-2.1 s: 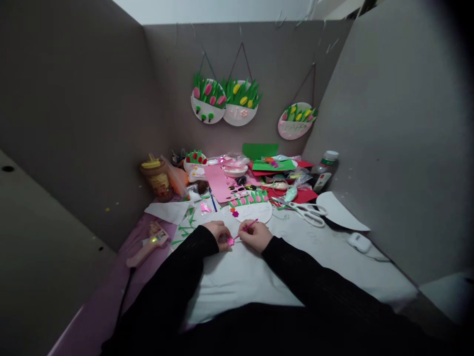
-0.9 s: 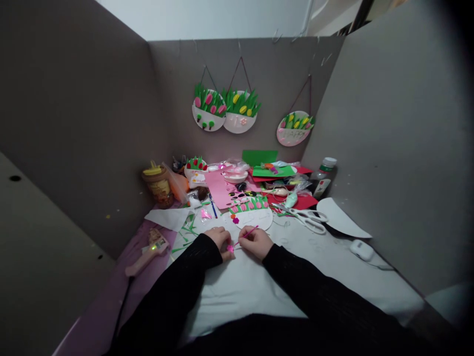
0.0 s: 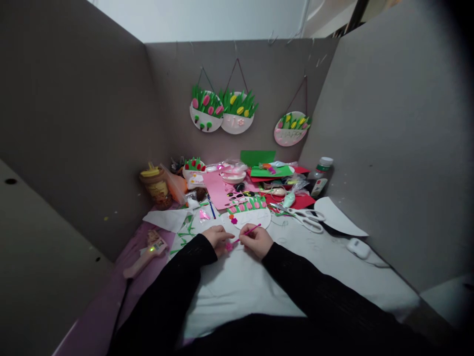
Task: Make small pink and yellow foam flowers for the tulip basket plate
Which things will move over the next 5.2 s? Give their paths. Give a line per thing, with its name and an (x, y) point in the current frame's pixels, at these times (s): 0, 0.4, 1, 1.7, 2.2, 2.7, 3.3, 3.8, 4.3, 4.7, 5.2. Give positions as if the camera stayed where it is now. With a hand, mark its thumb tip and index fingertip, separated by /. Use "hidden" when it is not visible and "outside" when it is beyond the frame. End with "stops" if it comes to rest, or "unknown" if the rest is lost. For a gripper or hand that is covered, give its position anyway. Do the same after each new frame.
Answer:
pink sculpting tool: (250, 231) (247, 237) (245, 242) (250, 239) (248, 238) (246, 242) (249, 236) (244, 242) stops
right hand: (240, 238)/(240, 238) (240, 243)/(237, 245) (238, 246)/(235, 249) (243, 242)/(239, 245) (242, 241)/(239, 243) (240, 245)/(235, 247) (242, 240)/(238, 242) (239, 245)/(234, 247) stops

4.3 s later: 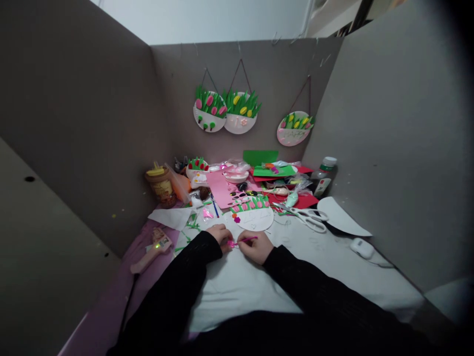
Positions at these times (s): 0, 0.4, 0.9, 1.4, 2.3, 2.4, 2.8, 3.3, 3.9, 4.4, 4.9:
pink sculpting tool: (247, 239) (251, 239) (249, 240) (250, 238) (249, 236) (251, 239) (243, 245) (293, 230) stops
left hand: (232, 249)/(232, 241) (231, 250)/(233, 238) (234, 251)/(234, 242) (235, 249)/(235, 243) (220, 224)/(222, 224) (217, 219)/(219, 219) (219, 220)/(219, 219) (222, 220)/(222, 219) (214, 209)/(212, 211) (207, 210)/(204, 209) (193, 230)/(188, 224)
right hand: (242, 242)/(238, 245) (245, 241)/(241, 243) (244, 243)/(240, 245) (244, 242)/(240, 244) (248, 231)/(241, 230) (244, 237)/(236, 237) (240, 250)/(233, 246) (287, 235)/(284, 220) (232, 248)/(229, 241) (242, 245)/(229, 240) (238, 242)/(230, 234)

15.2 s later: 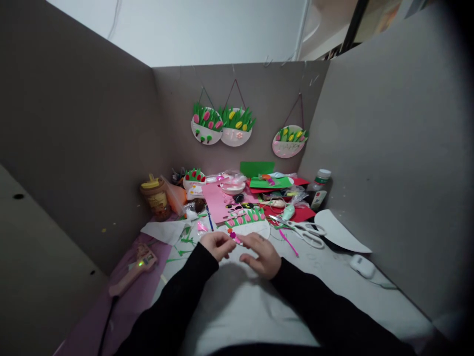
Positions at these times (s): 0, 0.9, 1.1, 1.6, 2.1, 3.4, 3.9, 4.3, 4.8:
small plastic bag of pink clay: (201, 227) hidden hidden (241, 236) (240, 240) (245, 235) (239, 246) (232, 237) (225, 240)
left hand: (234, 241)/(232, 248) (207, 223)/(204, 219) (226, 230)/(228, 222) (240, 233)/(239, 230) (236, 238)/(237, 231) (248, 252)/(241, 231) (251, 251)/(244, 249) (244, 239)/(237, 232) (233, 227)/(232, 230)
right hand: (242, 256)/(237, 238) (244, 249)/(242, 246) (242, 243)/(242, 234) (249, 237)/(244, 241) (244, 244)/(246, 248) (251, 241)/(250, 247) (258, 232)/(245, 226) (257, 231)/(251, 228) (350, 241)/(338, 230)

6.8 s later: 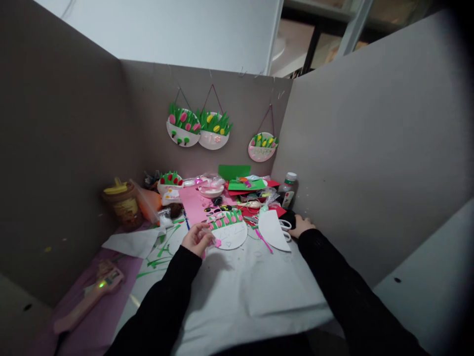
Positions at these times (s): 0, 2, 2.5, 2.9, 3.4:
black phone: (288, 220) (274, 230) stops
smartphone with glossy screen: hidden (288, 220) (296, 242) (304, 259) (307, 258)
right hand: (285, 230)/(295, 219) (285, 229)/(291, 218) (297, 255)/(302, 238) (321, 264)/(304, 254) (331, 264)/(315, 257)

